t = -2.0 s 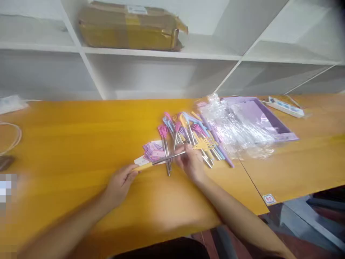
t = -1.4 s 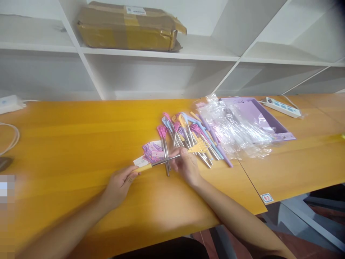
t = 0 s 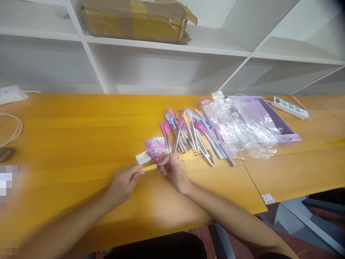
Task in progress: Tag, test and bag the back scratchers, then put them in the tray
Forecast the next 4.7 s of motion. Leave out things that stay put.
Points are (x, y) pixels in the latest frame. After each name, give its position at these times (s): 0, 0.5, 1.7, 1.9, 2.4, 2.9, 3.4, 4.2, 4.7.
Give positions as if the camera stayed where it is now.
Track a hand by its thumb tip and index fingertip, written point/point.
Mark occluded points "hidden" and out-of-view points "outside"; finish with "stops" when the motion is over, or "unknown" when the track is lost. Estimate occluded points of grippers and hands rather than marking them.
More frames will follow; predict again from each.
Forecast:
yellow telescopic back scratcher: (162, 163) (161, 165) (160, 168) (160, 169) (158, 173) (159, 175) (156, 167) (154, 137) (155, 124)
left hand: (143, 171)/(144, 174) (142, 170)/(145, 170) (140, 172)/(143, 170) (141, 174)/(144, 171) (143, 177)/(146, 176) (145, 179)/(148, 176) (143, 170)/(146, 166) (131, 144)/(138, 139) (146, 130)/(147, 128)
right hand: (173, 156)/(161, 166) (172, 157)/(161, 167) (178, 160)/(175, 171) (177, 162)/(174, 174) (175, 167)/(172, 178) (176, 170)/(172, 182) (172, 163)/(168, 166) (175, 137)/(167, 142) (179, 118)/(170, 130)

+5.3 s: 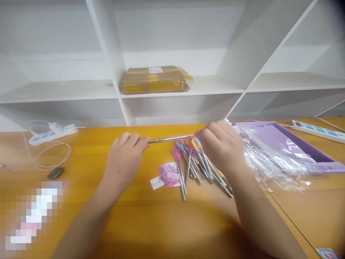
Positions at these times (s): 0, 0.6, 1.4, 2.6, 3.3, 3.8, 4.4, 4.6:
yellow telescopic back scratcher: (167, 140) (169, 126) (177, 119) (174, 117) (173, 122) (164, 137) (163, 155) (162, 156)
left hand: (147, 143)/(148, 144) (114, 129)/(116, 130) (93, 123)/(93, 125) (84, 122)/(84, 124) (78, 129)/(81, 129) (130, 138)/(132, 141) (155, 157)/(153, 157) (154, 158)/(153, 160)
right hand: (202, 134)/(199, 140) (234, 119)/(239, 128) (270, 116)/(271, 111) (275, 114)/(264, 111) (272, 117)/(261, 117) (203, 136)/(194, 136) (184, 151)/(175, 156) (181, 154)/(173, 158)

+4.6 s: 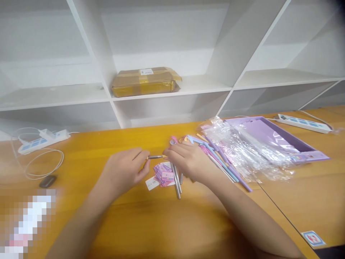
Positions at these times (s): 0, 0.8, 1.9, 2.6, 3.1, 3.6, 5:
yellow telescopic back scratcher: (154, 157) (155, 159) (154, 155) (166, 125) (166, 129) (172, 128) (186, 138)
left hand: (146, 159)/(145, 161) (151, 161)/(148, 161) (149, 156)/(143, 159) (95, 132)/(86, 141) (79, 134)/(71, 143) (80, 133)/(71, 143) (115, 147)/(106, 162)
right hand: (171, 154)/(164, 158) (168, 157)/(164, 158) (171, 152)/(165, 155) (252, 116)/(242, 115) (258, 110)/(270, 124) (265, 110)/(275, 124) (259, 108)/(274, 126)

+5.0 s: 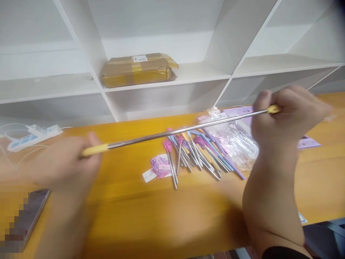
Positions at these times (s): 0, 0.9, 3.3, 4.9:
yellow telescopic back scratcher: (181, 130) (158, 156) (146, 130) (156, 114)
left hand: (105, 142)/(96, 159) (133, 150)/(128, 162) (64, 136)/(53, 149) unknown
right hand: (257, 95)/(271, 115) (177, 140)/(180, 151) (225, 112)/(225, 121) (278, 89)/(277, 97)

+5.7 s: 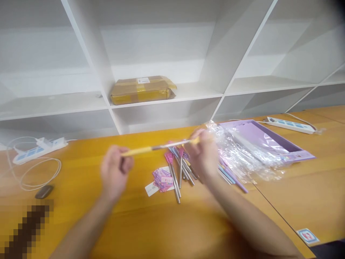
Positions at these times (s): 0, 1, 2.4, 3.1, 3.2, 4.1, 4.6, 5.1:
yellow telescopic back scratcher: (161, 147) (165, 160) (154, 177) (196, 183) (208, 176) (188, 184) (186, 184) (188, 187)
clear plastic sleeve bag: hidden hidden (159, 218) (163, 230) (157, 235) (142, 238) (143, 235) (141, 230)
left hand: (110, 148)/(117, 154) (168, 180)/(166, 187) (155, 190)/(160, 189) (165, 222)/(173, 226) (164, 223)/(172, 232) (160, 187)/(172, 196) (161, 188)/(172, 198) (163, 195)/(175, 206)

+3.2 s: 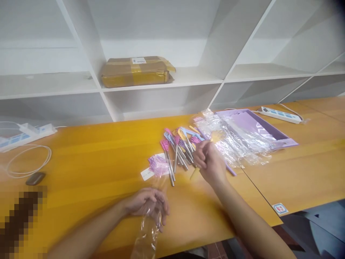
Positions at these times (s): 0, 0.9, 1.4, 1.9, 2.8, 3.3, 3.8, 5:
yellow telescopic back scratcher: (202, 161) (182, 169) (180, 169) (182, 172) (175, 181) (173, 179) (158, 184) (150, 203)
clear plastic sleeve bag: (151, 214) (137, 217) (138, 215) (136, 210) (133, 215) (136, 216) (139, 214) (146, 213)
left hand: (158, 204)/(166, 211) (154, 172)/(166, 180) (155, 173)/(166, 182) (158, 179)/(169, 189) (161, 185)/(168, 196) (161, 185)/(169, 194) (158, 177)/(165, 181) (161, 180)/(166, 182)
right hand: (205, 145)/(194, 151) (172, 172)/(173, 169) (170, 177)/(175, 174) (174, 174)/(177, 177) (164, 189)/(161, 169) (180, 157)/(182, 161) (175, 163)/(174, 159) (167, 173)/(163, 172)

